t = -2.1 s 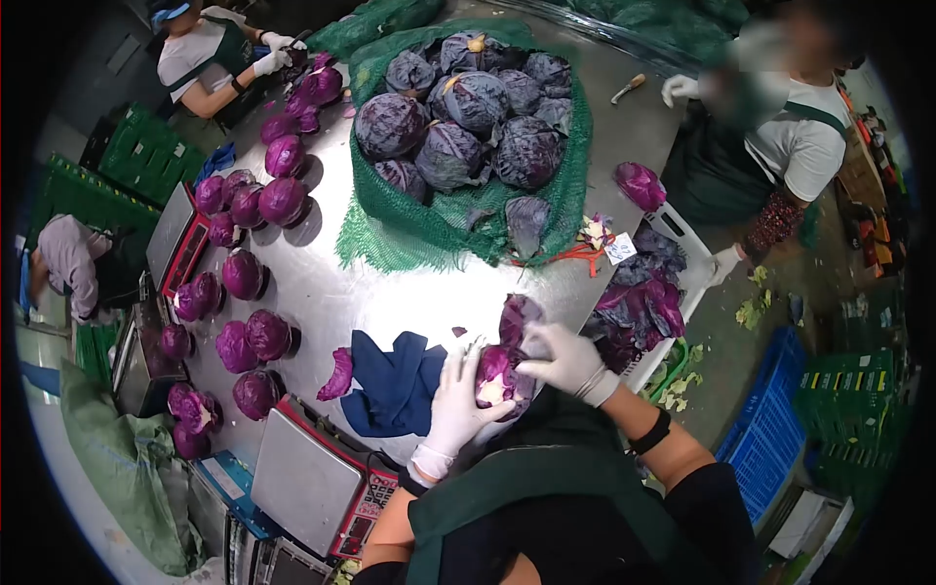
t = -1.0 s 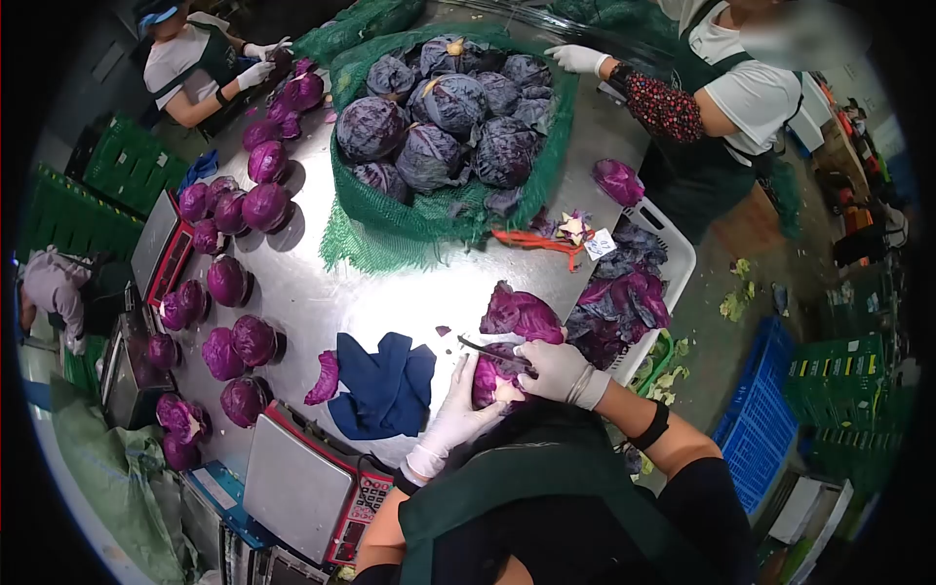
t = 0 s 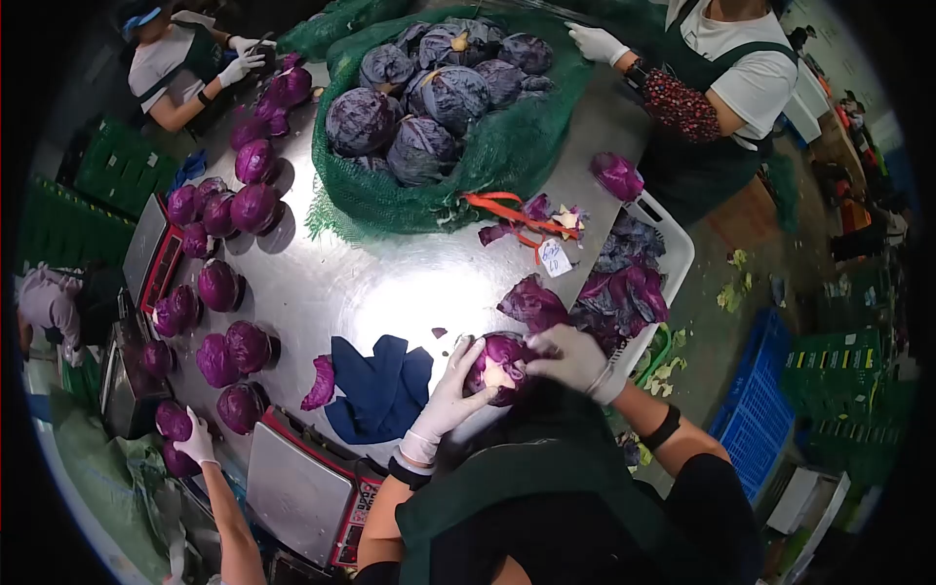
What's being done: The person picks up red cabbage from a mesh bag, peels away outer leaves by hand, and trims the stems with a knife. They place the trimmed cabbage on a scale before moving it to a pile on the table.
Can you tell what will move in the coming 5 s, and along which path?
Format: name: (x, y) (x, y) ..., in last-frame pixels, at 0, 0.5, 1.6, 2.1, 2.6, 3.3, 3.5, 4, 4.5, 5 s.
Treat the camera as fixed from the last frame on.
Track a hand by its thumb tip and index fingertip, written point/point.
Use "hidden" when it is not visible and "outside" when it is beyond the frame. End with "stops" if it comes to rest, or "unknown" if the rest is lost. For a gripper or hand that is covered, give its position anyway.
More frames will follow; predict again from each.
red cabbage: (499, 367) (488, 358) (454, 323) (456, 341) (457, 348) (467, 360) (451, 357) (207, 414) (184, 461) (184, 461)
red cabbage: (174, 421) (174, 421) (174, 421) (174, 421) (174, 421) (174, 421) (174, 421) (174, 421) (174, 421) (279, 393)
curved knife: hidden hidden hidden (475, 292) (488, 323) (500, 302) (502, 297) (581, 262) (517, 286) (501, 314)
left hand: (496, 395)/(484, 343) (463, 362)/(450, 326) (418, 306)/(426, 293) (465, 364)/(416, 321) (470, 368)/(421, 329) (480, 391)/(438, 339) (441, 372)/(414, 335) (195, 446)/(201, 404) (244, 420)/(223, 422) (318, 393)/(265, 378)
right hand: (530, 364)/(537, 337) (553, 361)/(564, 334) (476, 342)/(477, 326) (484, 324)/(488, 317) (484, 338)/(496, 327) (494, 326)/(501, 325) (507, 321)/(512, 326) (577, 298)/(573, 290) (526, 317)/(520, 312) (509, 339)/(503, 334)

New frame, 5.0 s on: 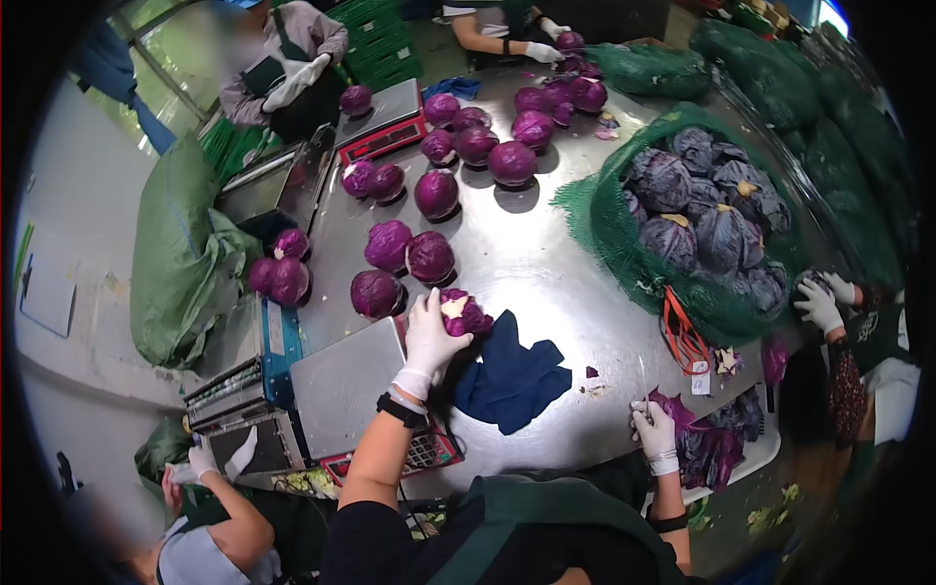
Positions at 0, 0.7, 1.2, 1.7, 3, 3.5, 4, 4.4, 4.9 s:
red cabbage: (459, 314) (600, 390) (596, 396) (599, 402) (589, 410) (583, 414) (558, 423) (564, 430) (542, 456)
curved knife: (645, 392) (658, 395) (655, 401) (656, 407) (646, 399) (648, 394) (593, 440) (572, 492) (558, 506)
left hand: (469, 338)/(434, 292) (575, 442)/(567, 344) (565, 429)/(558, 343) (588, 449)/(584, 360) (574, 450)/(567, 367) (568, 464)/(550, 375) (556, 469)/(531, 405) (507, 483)/(469, 418) (531, 520)/(494, 425)
right hand: (636, 414)/(634, 407) (643, 421)/(631, 384) (618, 445)/(640, 386) (628, 434)/(631, 391) (624, 437)/(623, 394) (620, 435)/(623, 380) (598, 430)/(577, 395) (553, 437)/(546, 402) (537, 465)/(523, 430)

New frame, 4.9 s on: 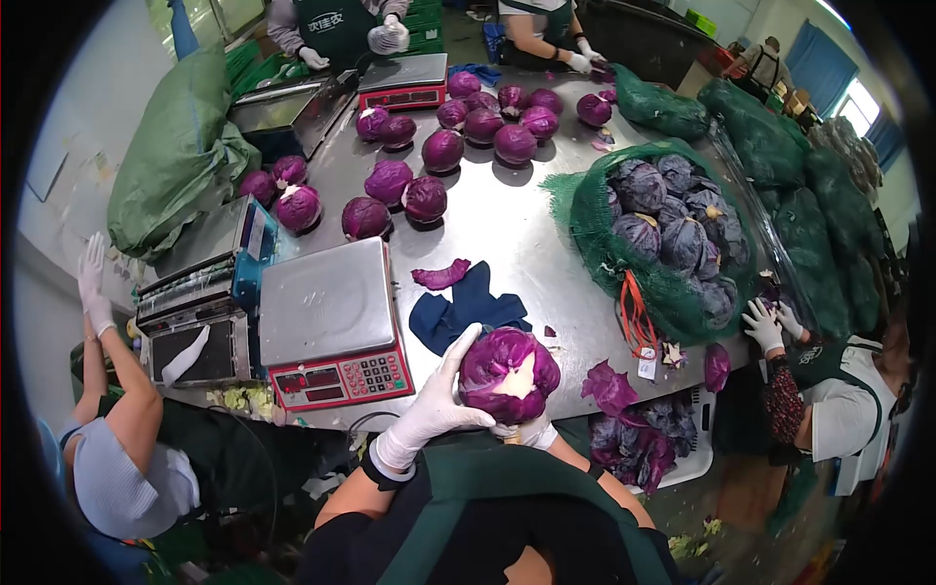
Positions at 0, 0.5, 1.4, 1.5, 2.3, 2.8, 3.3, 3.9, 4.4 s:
red cabbage: (507, 376) (497, 371) (446, 340) (437, 340) (311, 378) (287, 360) (262, 347) (272, 328) (288, 319)
curved knife: (513, 436) (502, 434) (525, 368) (527, 369) (520, 387) (524, 385) (532, 385) (532, 375) (522, 380)
left hand: (497, 426)/(473, 327) (501, 416)/(465, 328) (390, 337)/(436, 324) (383, 341)/(430, 326) (309, 374)/(331, 342) (275, 377)/(290, 342) (302, 358)/(242, 360) (299, 331)/(240, 336) (312, 333)/(273, 320)
right hand: (500, 385)/(489, 354) (499, 375)/(469, 385) (526, 380)/(497, 373) (524, 384)/(498, 376) (547, 416)/(520, 381) (525, 421)/(499, 395) (530, 413)/(504, 399) (536, 407)/(512, 388) (527, 408)/(501, 394)

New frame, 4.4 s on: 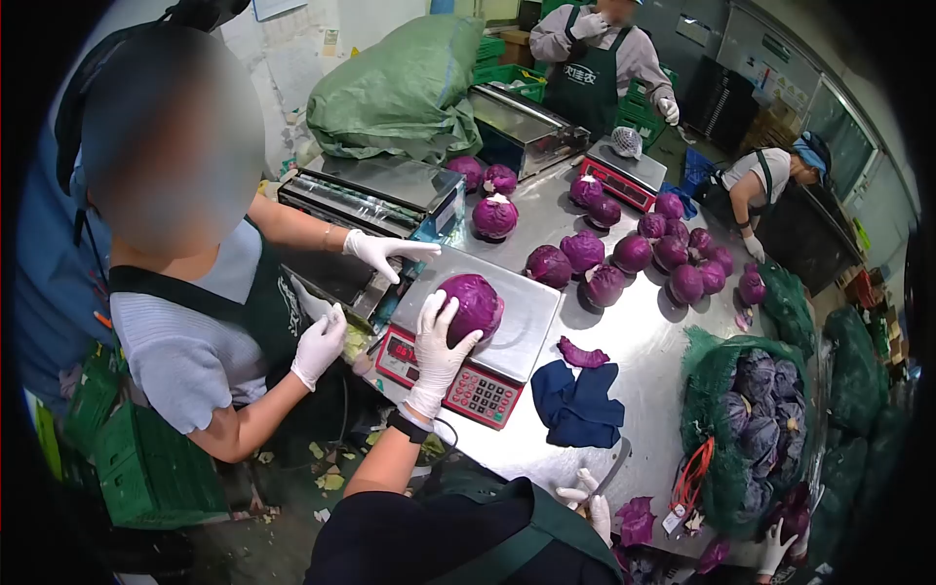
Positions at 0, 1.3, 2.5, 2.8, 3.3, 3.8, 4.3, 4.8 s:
red cabbage: (468, 309) (508, 325) (466, 305) (479, 322) (597, 431) (613, 443) (608, 436) (618, 423)
curved knife: (610, 474) (613, 473) (603, 472) (606, 470) (631, 450) (660, 456) (615, 440) (679, 472)
left hand: (477, 333)/(456, 300) (528, 324)/(520, 285) (428, 288)/(440, 285) (443, 308)/(454, 301) (579, 425)/(575, 393) (607, 449)/(594, 411) (606, 454)/(587, 403) (605, 415)/(603, 400)
right hand: (600, 496)/(585, 475) (603, 493)/(587, 474) (597, 494)/(582, 475) (594, 487)/(582, 472) (606, 461)/(620, 437) (626, 463)/(652, 441) (620, 460)/(640, 442) (663, 474)/(667, 481)

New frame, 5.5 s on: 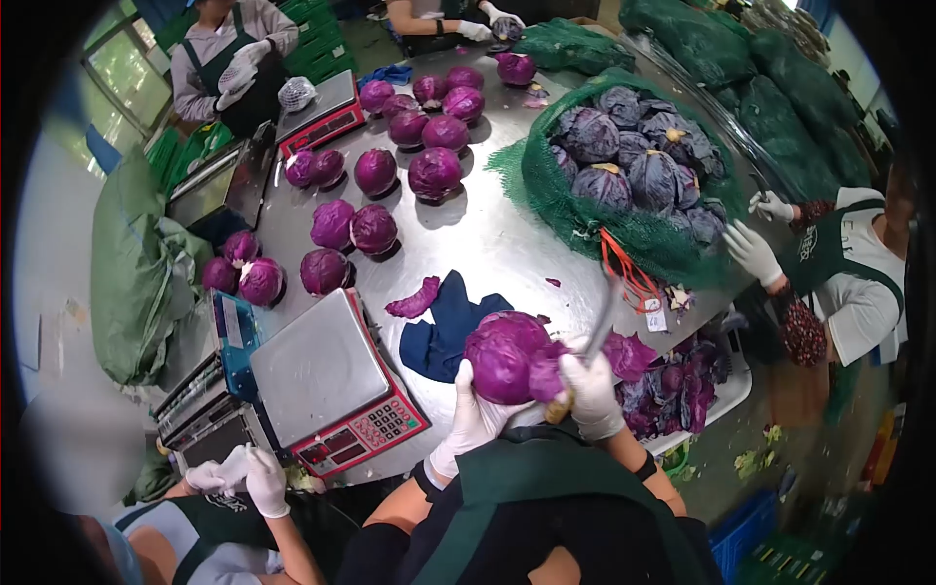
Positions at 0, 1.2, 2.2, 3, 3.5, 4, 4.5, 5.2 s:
red cabbage: (507, 357) (366, 328) (360, 264) (526, 335) (548, 335) (527, 376) (516, 350) (522, 353)
curved knife: (595, 336) (505, 356) (554, 296) (529, 328) (557, 312) (586, 295) (609, 342) (547, 338)
purple cabbage leaf: hidden hidden hidden hidden (540, 327) (559, 340) (620, 352) (620, 352)
left hand: (464, 358)/(505, 342) (363, 337)/(374, 307) (371, 293)/(342, 268) (539, 371)/(503, 326) (548, 365)/(517, 322) (526, 409)/(499, 356) (453, 337)/(503, 339) (513, 416)/(468, 325)
right hand: (559, 357)/(557, 349) (483, 378)/(491, 369) (548, 317)/(539, 304) (541, 347)/(548, 327) (556, 321)/(556, 317) (597, 311)/(594, 314) (596, 361)/(600, 343) (553, 346)/(528, 354)

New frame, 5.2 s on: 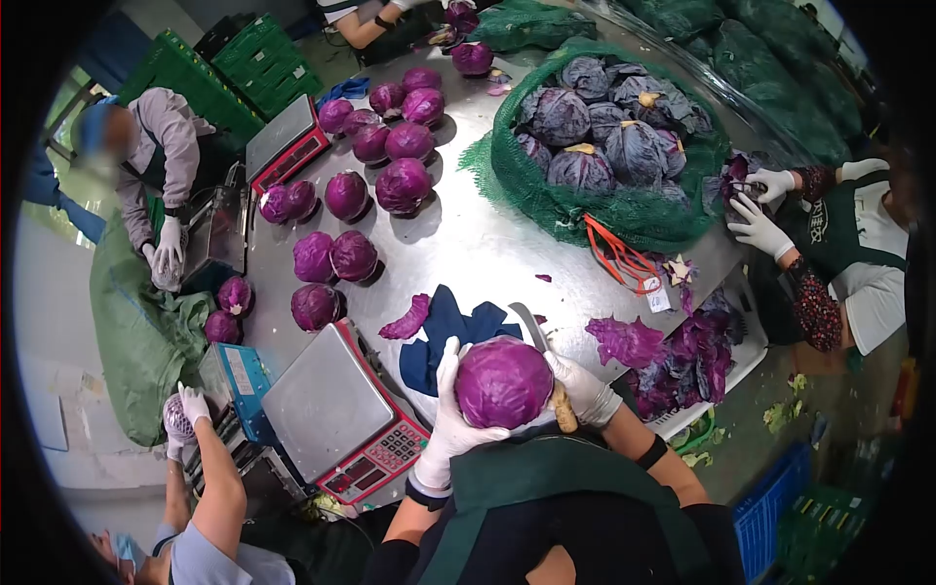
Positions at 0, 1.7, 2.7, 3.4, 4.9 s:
red cabbage: (503, 383) (457, 392) (347, 340) (254, 301) (254, 301)
curved knife: (540, 347) (684, 295) hidden hidden (635, 300)
dark leafy untrimmed cabbage: (670, 195) (670, 195) (670, 195) (670, 195) (573, 295)
left hand: (511, 436)/(452, 352) (449, 378)/(472, 345) (366, 332)/(363, 309) (378, 252)/(397, 242) (550, 330)/(538, 283)
right hand: (546, 355)/(523, 365) (685, 307)/(695, 289) (640, 344)/(644, 322) (645, 227)/(646, 199) (606, 337)/(617, 290)

